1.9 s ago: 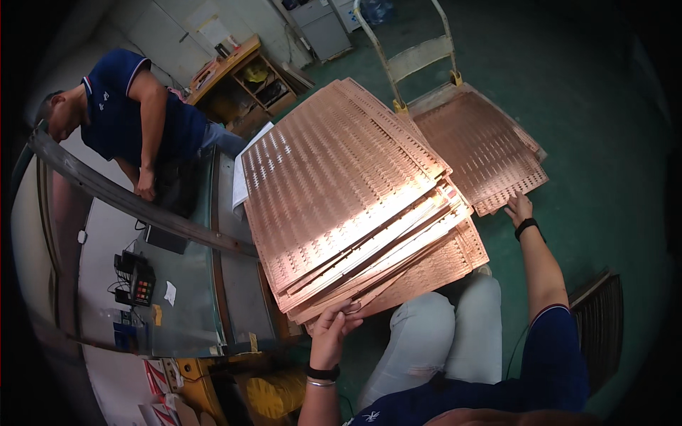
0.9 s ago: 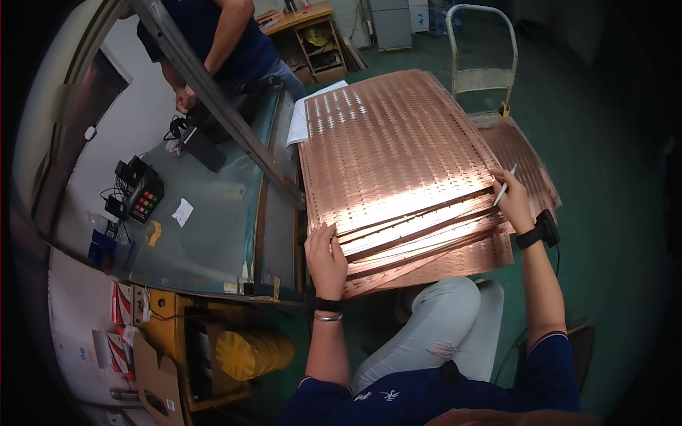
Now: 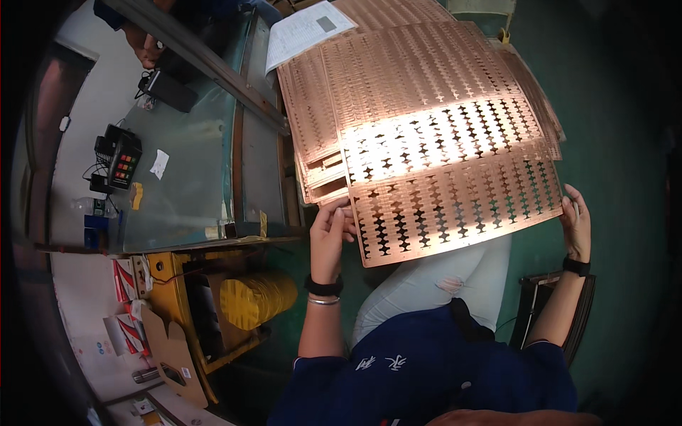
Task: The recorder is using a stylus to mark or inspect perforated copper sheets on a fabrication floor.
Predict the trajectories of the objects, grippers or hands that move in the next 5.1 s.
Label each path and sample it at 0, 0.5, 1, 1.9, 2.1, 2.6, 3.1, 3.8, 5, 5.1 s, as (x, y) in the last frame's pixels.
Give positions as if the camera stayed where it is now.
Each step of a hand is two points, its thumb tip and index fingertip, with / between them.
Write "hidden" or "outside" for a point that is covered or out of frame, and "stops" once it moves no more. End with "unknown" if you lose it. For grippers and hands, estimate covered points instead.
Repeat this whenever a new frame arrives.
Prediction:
perforated copper sheet: (435, 138) (432, 139) (441, 137) (454, 137) (457, 135) (455, 132) (445, 140) (435, 143) (477, 96) (495, 91)
white stylus: (576, 208) (572, 212) (579, 219) (589, 234) (588, 235) (586, 235) (575, 228) (567, 191) (621, 200) (628, 211)
left hand: (338, 209)/(346, 202) (352, 208)/(367, 202) (353, 209)/(361, 205) (346, 209)/(353, 208) (344, 210)/(352, 205) (344, 210)/(352, 208) (343, 210)/(353, 209) (345, 212)/(357, 207) (334, 196)/(361, 192) (329, 176)/(362, 164)
right hand: (565, 197)/(565, 185) (566, 198)/(564, 186) (573, 202)/(575, 190) (586, 219)/(588, 206) (584, 220)/(587, 208) (580, 220)/(583, 209) (569, 216)/(569, 206) (558, 177)/(553, 171) (616, 167)/(608, 172) (625, 178)/(618, 184)

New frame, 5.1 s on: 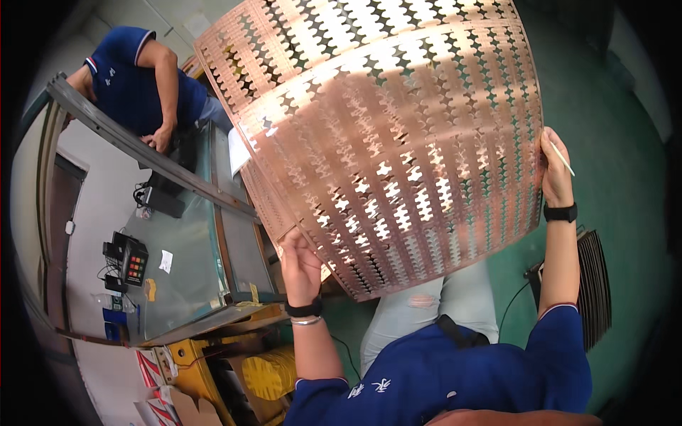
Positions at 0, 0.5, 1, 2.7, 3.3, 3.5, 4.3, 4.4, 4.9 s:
perforated copper sheet: (389, 133) (404, 123) (400, 132) (333, 57) (413, 190) (414, 202) (386, 219) (386, 224) (385, 227)
white stylus: (562, 158) (564, 172) (559, 183) (566, 126) hidden hidden hidden (545, 224) (552, 248)
left hand: (282, 244)/(304, 229) (295, 215)/(290, 202) (294, 230)/(290, 219) (235, 219)/(225, 208) (283, 211)/(277, 190) (285, 231)/(298, 209) (299, 258)/(299, 240) (303, 258)/(303, 241) (309, 265)/(309, 248)
right hand: (542, 131)/(538, 142) (549, 148)/(543, 157) (544, 156)/(541, 170) (551, 99)/(542, 94) (526, 106)/(508, 97) (516, 155)/(501, 148) (527, 208)/(514, 199) (533, 209)/(518, 202) (536, 220)/(526, 221)

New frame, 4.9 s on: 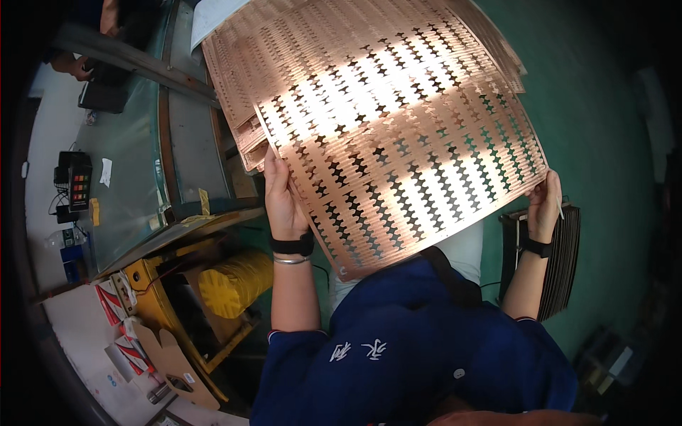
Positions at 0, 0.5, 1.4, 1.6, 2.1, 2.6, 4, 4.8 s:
perforated copper sheet: (389, 122) (393, 117) (417, 107) (418, 109) (412, 108) (405, 95) (390, 24) (389, 26)
white stylus: (561, 210) (563, 214) (572, 212) (574, 214) (571, 214) (569, 213) (561, 208) (551, 204)
left hand: (280, 160)/(281, 137) (279, 160)/(278, 141) (281, 163)/(290, 152) (281, 164)/(291, 154) (270, 166)/(278, 154) (258, 174)/(268, 157) (251, 178)/(263, 164) (274, 172)/(280, 156)
right hand: (552, 173)/(541, 168) (561, 180)/(548, 177) (572, 195)/(559, 194) (573, 195)/(561, 196) (571, 196)/(560, 195) (568, 192)/(557, 191) (562, 185)/(547, 189) (553, 179)/(540, 185)

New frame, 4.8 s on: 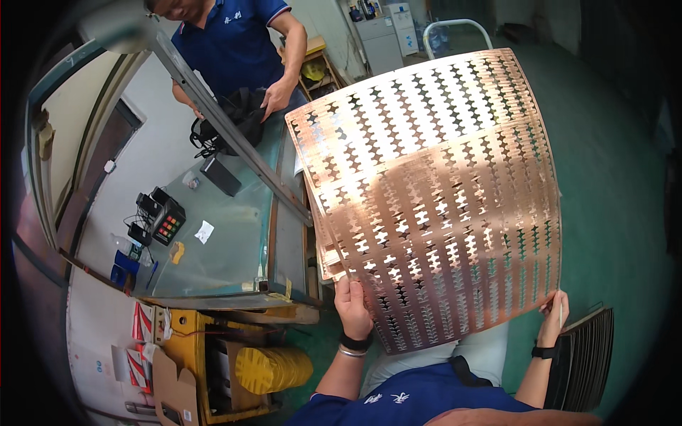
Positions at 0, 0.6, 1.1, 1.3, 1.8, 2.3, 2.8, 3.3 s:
perforated copper sheet: (437, 197) (446, 189) (453, 198) (470, 198) (554, 214) (560, 210) (502, 179) (502, 179)
white stylus: (561, 311) (559, 316) (538, 315) (523, 326) (580, 326) hidden hidden hidden
left hand: (354, 282)/(359, 273) (353, 280)/(360, 269) (365, 264)/(372, 251) (386, 258)/(392, 244) (431, 264)/(438, 256) (402, 271)/(411, 268) (389, 270)/(399, 267) (334, 241)/(342, 234)
right hand: (562, 290)/(551, 298) (562, 293)/(550, 299) (546, 306)/(535, 283) (517, 310)/(514, 285) (578, 304)/(580, 289) (571, 255)/(572, 248) (531, 233)/(530, 234) (553, 288)/(551, 285)

